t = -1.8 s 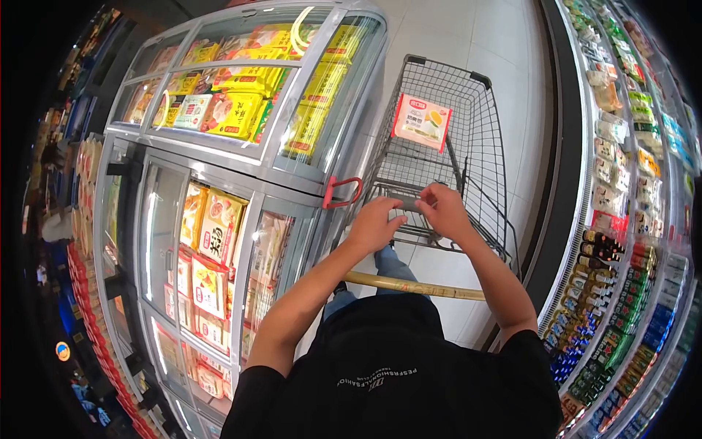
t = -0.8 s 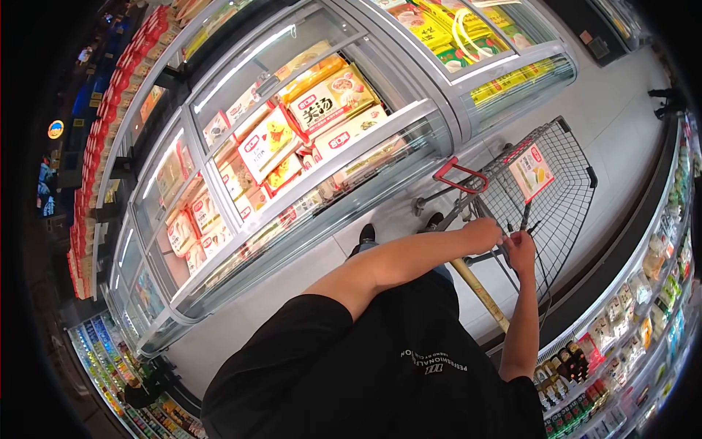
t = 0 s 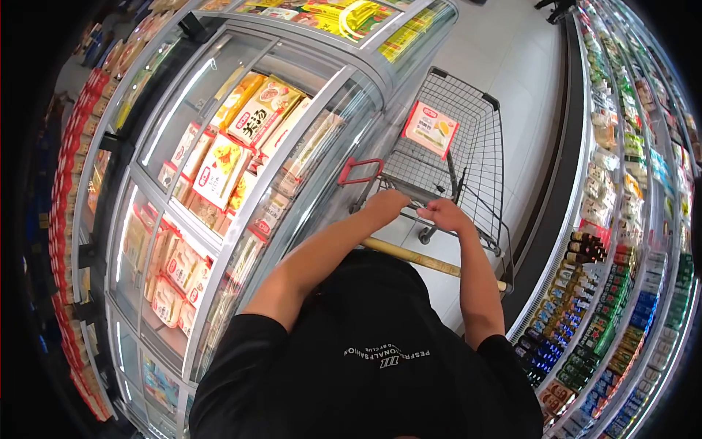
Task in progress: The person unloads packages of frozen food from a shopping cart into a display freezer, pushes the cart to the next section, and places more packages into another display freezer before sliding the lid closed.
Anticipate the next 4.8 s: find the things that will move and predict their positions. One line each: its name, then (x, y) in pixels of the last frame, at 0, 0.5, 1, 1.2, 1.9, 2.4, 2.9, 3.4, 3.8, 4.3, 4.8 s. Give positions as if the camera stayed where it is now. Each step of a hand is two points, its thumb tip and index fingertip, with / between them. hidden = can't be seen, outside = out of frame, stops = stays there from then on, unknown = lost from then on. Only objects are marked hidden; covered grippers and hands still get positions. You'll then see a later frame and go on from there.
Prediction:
wire shopping cart: (444, 170) (423, 218) (373, 272) (361, 287) (371, 289) (372, 290) (393, 272) (409, 240) stops
red-edged custard bun package: (431, 128) (431, 128) (431, 128) (431, 128) (431, 128) (431, 128) (431, 128) (431, 128) (408, 189) (407, 189) (439, 201)
left hand: (398, 205)/(400, 205) (376, 243)/(378, 242) (335, 324)/(336, 313) (323, 338)/(322, 333) (316, 357)/(315, 349) (333, 343)/(338, 329) (357, 312)/(360, 292) (377, 267)/(373, 245) (396, 219)/(385, 208) (395, 205)/(386, 199) (405, 232)/(397, 221)
right hand: (418, 211)/(432, 219) (392, 251)/(410, 256) (368, 300)/(380, 310) (357, 314)/(370, 324) (349, 331)/(359, 331) (371, 318)/(378, 319) (393, 299)/(400, 300) (403, 271)/(413, 269) (411, 232)/(426, 231) (416, 217)/(421, 221) (438, 245)/(444, 242)

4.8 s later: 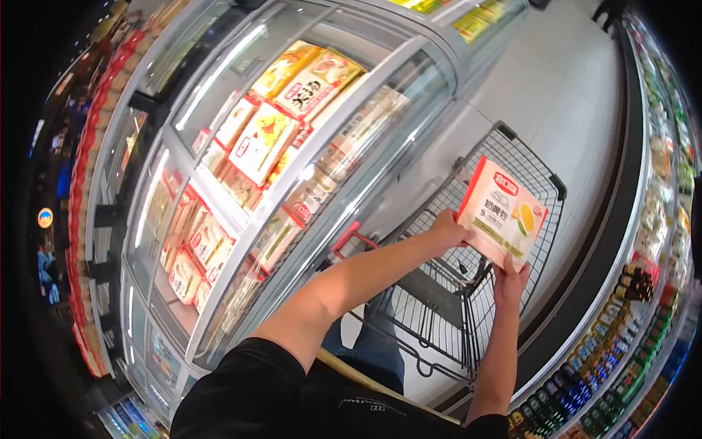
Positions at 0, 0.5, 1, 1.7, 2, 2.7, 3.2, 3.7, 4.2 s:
red-edged custard bun package: (502, 213) (203, 231) (162, 275) (206, 226) (190, 236) (204, 195) (192, 178) (192, 170) (191, 170)
left hand: (472, 233)/(464, 220) (212, 285)/(213, 264) (170, 301)/(174, 296) (208, 252)/(207, 246) (198, 264)/(196, 258) (213, 215)/(209, 209) (204, 200)/(200, 197) (201, 189)/(200, 196) (198, 189)/(198, 194)
right hand: (509, 255)/(515, 253) (254, 258)/(273, 244) (182, 277)/(191, 266) (237, 233)/(245, 223) (215, 241)/(225, 233) (227, 189)/(229, 194) (217, 175)/(223, 178) (204, 167)/(211, 166) (209, 179)/(218, 173)

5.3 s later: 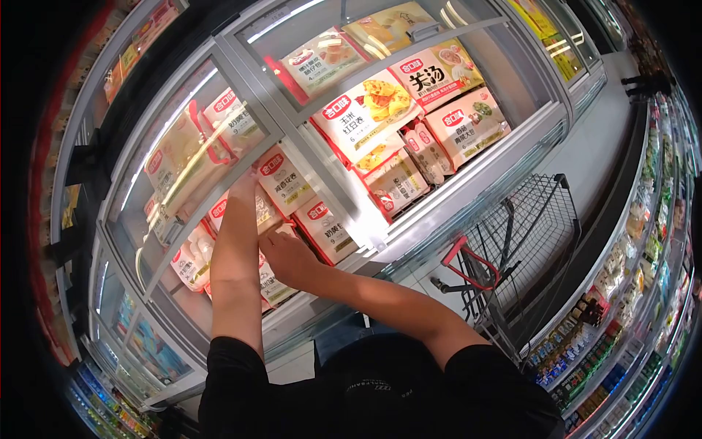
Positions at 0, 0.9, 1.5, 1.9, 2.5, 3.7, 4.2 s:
sliding glass freezer lid: (181, 167) (181, 167) (173, 181) (173, 189) (220, 262) (239, 250) (239, 250)
sliding glass freezer lid: (356, 46) (356, 46) (356, 46) (356, 46) (356, 46) (356, 46) (373, 22)
left hand: (247, 147)/(246, 146) (192, 272)/(160, 266) (182, 251)/(163, 234) (184, 255)/(167, 237) (236, 324)/(223, 308) (415, 227)/(400, 178) (437, 74)/(409, 31)
right hand: (276, 260)/(266, 247) (249, 240)/(233, 234) (180, 242)/(171, 232) (185, 246)/(178, 238) (241, 317)/(230, 308) (423, 197)/(421, 188) (434, 46)/(426, 25)

